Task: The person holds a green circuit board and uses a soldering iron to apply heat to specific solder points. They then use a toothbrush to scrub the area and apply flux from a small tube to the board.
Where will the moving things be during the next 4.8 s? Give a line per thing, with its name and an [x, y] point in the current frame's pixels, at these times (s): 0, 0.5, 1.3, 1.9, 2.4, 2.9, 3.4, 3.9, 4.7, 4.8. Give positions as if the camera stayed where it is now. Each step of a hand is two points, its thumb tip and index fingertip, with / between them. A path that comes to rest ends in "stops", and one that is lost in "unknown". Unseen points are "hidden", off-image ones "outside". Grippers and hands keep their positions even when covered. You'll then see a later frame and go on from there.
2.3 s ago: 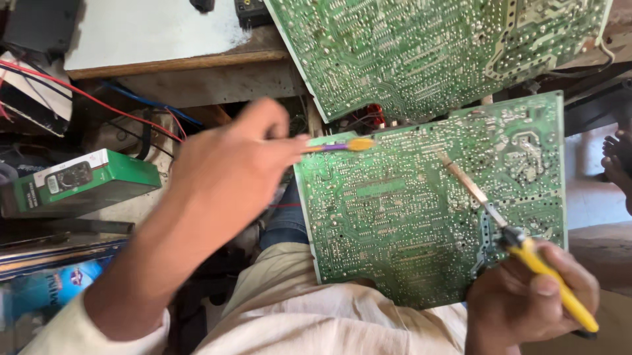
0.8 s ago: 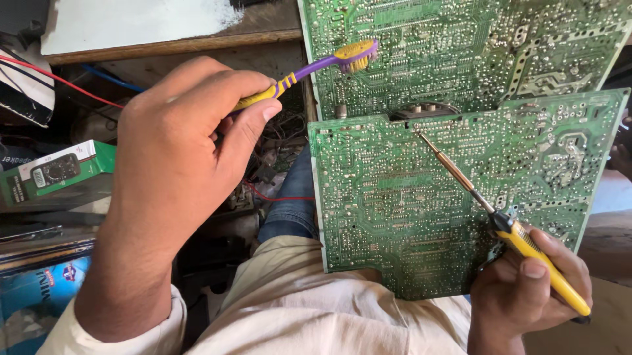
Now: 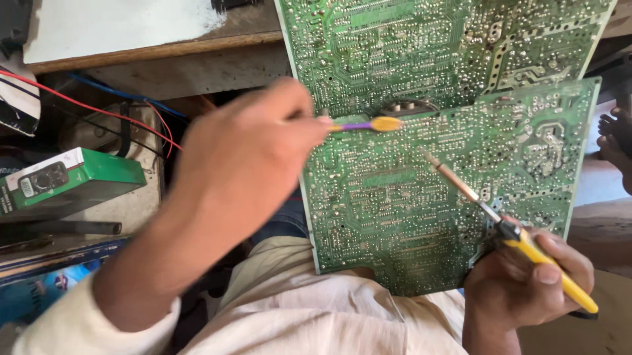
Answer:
purple and yellow toothbrush: [338, 127] [260, 90] [322, 109] [348, 123] [403, 96] [413, 104] [412, 106] [380, 124] [263, 80] [272, 83]
yellow-handled soldering iron: [508, 230] [504, 217] [515, 219] [519, 209] [513, 216] [514, 216] [513, 216] [531, 230] [518, 209] [521, 204]
left hand: [321, 136]/[322, 136] [249, 107]/[240, 83] [311, 126]/[311, 104] [337, 136]/[337, 119] [385, 113]/[390, 89] [394, 118]/[399, 100] [394, 120]/[395, 107] [362, 132]/[355, 130] [244, 91]/[239, 69] [255, 102]/[248, 81]
right hand: [554, 269]/[547, 245] [545, 267]/[550, 243] [555, 262]/[548, 239] [565, 247]/[544, 226] [554, 258]/[544, 238] [554, 259]/[545, 238] [553, 257]/[543, 235] [581, 270]/[555, 248] [560, 251]/[550, 224] [562, 251]/[550, 225]

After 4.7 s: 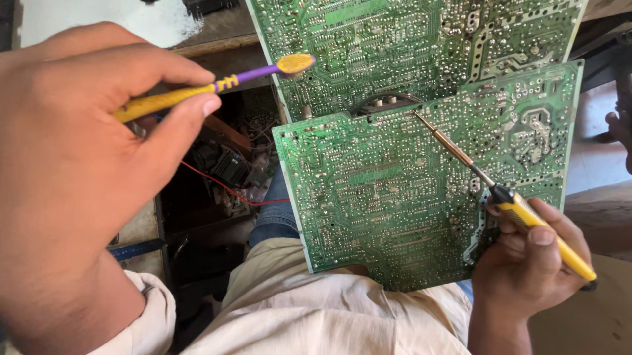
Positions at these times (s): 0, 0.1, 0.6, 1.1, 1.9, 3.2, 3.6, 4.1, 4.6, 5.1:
purple and yellow toothbrush: [225, 84] [235, 85] [319, 145] [317, 115] [363, 121] [226, 109] [241, 112] [252, 119] [368, 119] [202, 100]
yellow-handled soldering iron: [502, 195] [505, 190] [493, 192] [501, 198] [523, 212] [502, 196] [497, 196] [470, 219] [474, 223] [505, 226]
left hand: [208, 96]/[200, 74] [220, 106]/[210, 85] [305, 164]/[302, 149] [303, 132]/[296, 111] [344, 129]/[339, 127] [213, 127]/[205, 108] [228, 130]/[221, 111] [240, 136]/[231, 115] [353, 134]/[348, 120] [201, 121]/[197, 107]
right hand: [544, 235]/[534, 208] [546, 234]/[535, 209] [533, 227]/[533, 215] [545, 240]/[542, 217] [567, 246]/[557, 227] [548, 234]/[540, 216] [535, 234]/[534, 217] [486, 246]/[500, 241] [489, 249]/[504, 240] [549, 269]/[546, 255]

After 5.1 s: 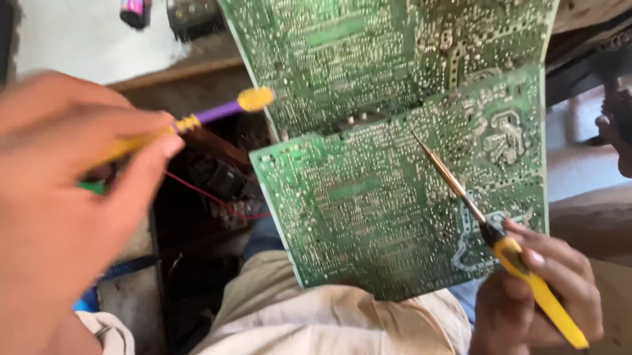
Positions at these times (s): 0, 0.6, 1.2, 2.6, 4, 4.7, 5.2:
purple and yellow toothbrush: [188, 123] [204, 103] [230, 106] [235, 106] [312, 123] [185, 164] [197, 131]
yellow-handled soldering iron: [492, 235] [552, 217] [492, 214] [503, 183] [495, 189] [503, 191] [476, 194]
left hand: [188, 143]/[182, 130] [219, 115]/[213, 105] [256, 133]/[262, 136] [260, 138]/[271, 138] [300, 137]/[305, 117] [175, 170]/[172, 156] [186, 151]/[180, 132]
right hand: [534, 277]/[532, 263] [585, 270]/[573, 238] [534, 254]/[530, 240] [558, 214]/[521, 196] [542, 223]/[523, 205] [551, 230]/[538, 211] [523, 227]/[516, 212]

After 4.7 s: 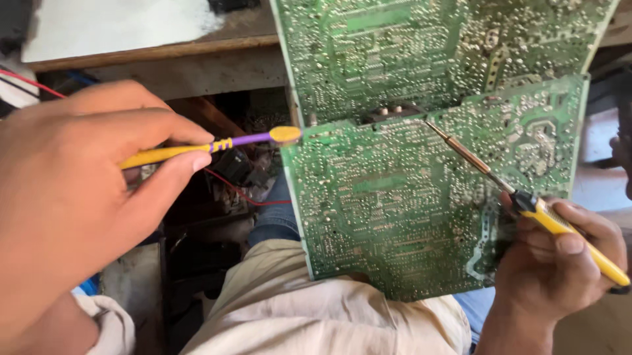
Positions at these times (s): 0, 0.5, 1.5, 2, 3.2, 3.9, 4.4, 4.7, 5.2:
purple and yellow toothbrush: [220, 145] [237, 112] [250, 110] [300, 139] [68, 41] [264, 89] [367, 144] [402, 150] [216, 85]
yellow-handled soldering iron: [524, 201] [496, 202] [493, 211] [487, 213] [517, 221] [512, 216] [504, 227] [496, 232] [521, 222]
left hand: [210, 150]/[207, 136] [224, 131]/[219, 112] [239, 129]/[235, 108] [290, 151]/[289, 132] [61, 84]/[76, 36] [241, 109]/[239, 85] [349, 152]/[356, 141] [373, 144]/[383, 137] [203, 110]/[190, 85]
right hand: [573, 244]/[558, 224] [544, 239]/[536, 224] [535, 249]/[539, 232] [524, 252]/[525, 230] [562, 267]/[556, 243] [557, 259]/[550, 241] [538, 260]/[546, 252] [536, 264]/[536, 266] [560, 263]/[559, 250]

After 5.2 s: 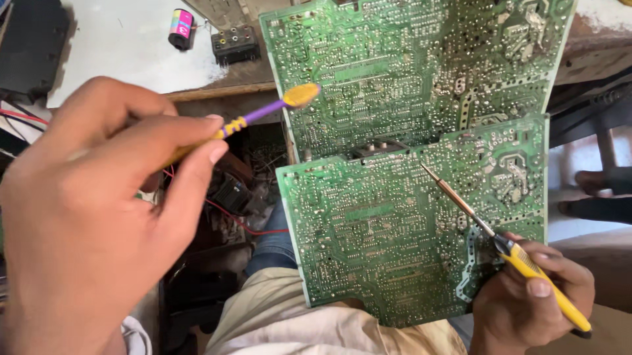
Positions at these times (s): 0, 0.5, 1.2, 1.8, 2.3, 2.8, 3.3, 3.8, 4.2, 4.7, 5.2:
purple and yellow toothbrush: [233, 126] [254, 126] [309, 131] [360, 152] [362, 143] stops
yellow-handled soldering iron: [503, 244] [489, 243] [489, 251] [438, 275] [437, 270] [436, 264] [432, 267] [428, 265] [431, 266] stops
left hand: [221, 146]/[213, 126] [240, 146]/[232, 121] [308, 168]/[295, 136] [330, 165]/[332, 152] [335, 160]/[342, 147] stops
right hand: [539, 281]/[538, 269] [529, 279]/[524, 266] [522, 288]/[523, 273] [437, 305]/[445, 301] [426, 297]/[426, 305] [419, 294]/[416, 298] [417, 300]/[411, 302] [409, 292]/[408, 294] [418, 291]/[410, 294] [424, 294]/[416, 294] [421, 301]/[422, 305]

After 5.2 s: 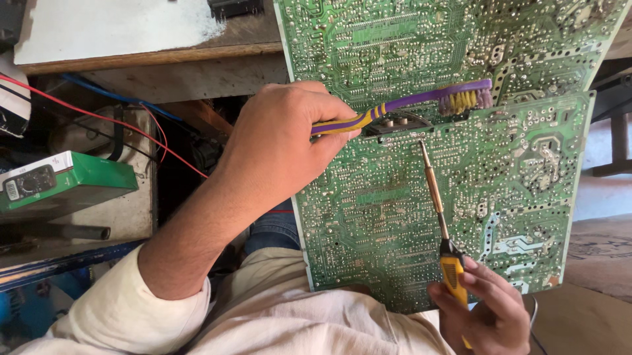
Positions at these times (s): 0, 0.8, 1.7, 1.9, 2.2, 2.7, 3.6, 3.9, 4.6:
purple and yellow toothbrush: [377, 110] [378, 111] [374, 116] [382, 115] [375, 124] [366, 122] [331, 120] [380, 126] [368, 114]
yellow-handled soldering iron: [447, 248] [439, 249] [512, 250] [562, 255] outside outside [623, 181] [486, 243] [466, 241]
green circuit board: [436, 204] [436, 205] [431, 207] [440, 208] [459, 218] [462, 208] [428, 182] [454, 209] [433, 203]
left hand: [353, 134]/[354, 122] [354, 137]/[355, 123] [351, 139]/[350, 128] [355, 140]/[355, 127] [362, 138]/[364, 128] [355, 136]/[355, 120] [339, 122]/[330, 114] [365, 139]/[363, 130] [350, 138]/[351, 124]
right hand: [430, 285]/[432, 289] [419, 284]/[417, 288] [480, 290]/[491, 291] [547, 276]/[577, 275] outside outside outside [504, 273]/[518, 261] [470, 268]/[480, 265]

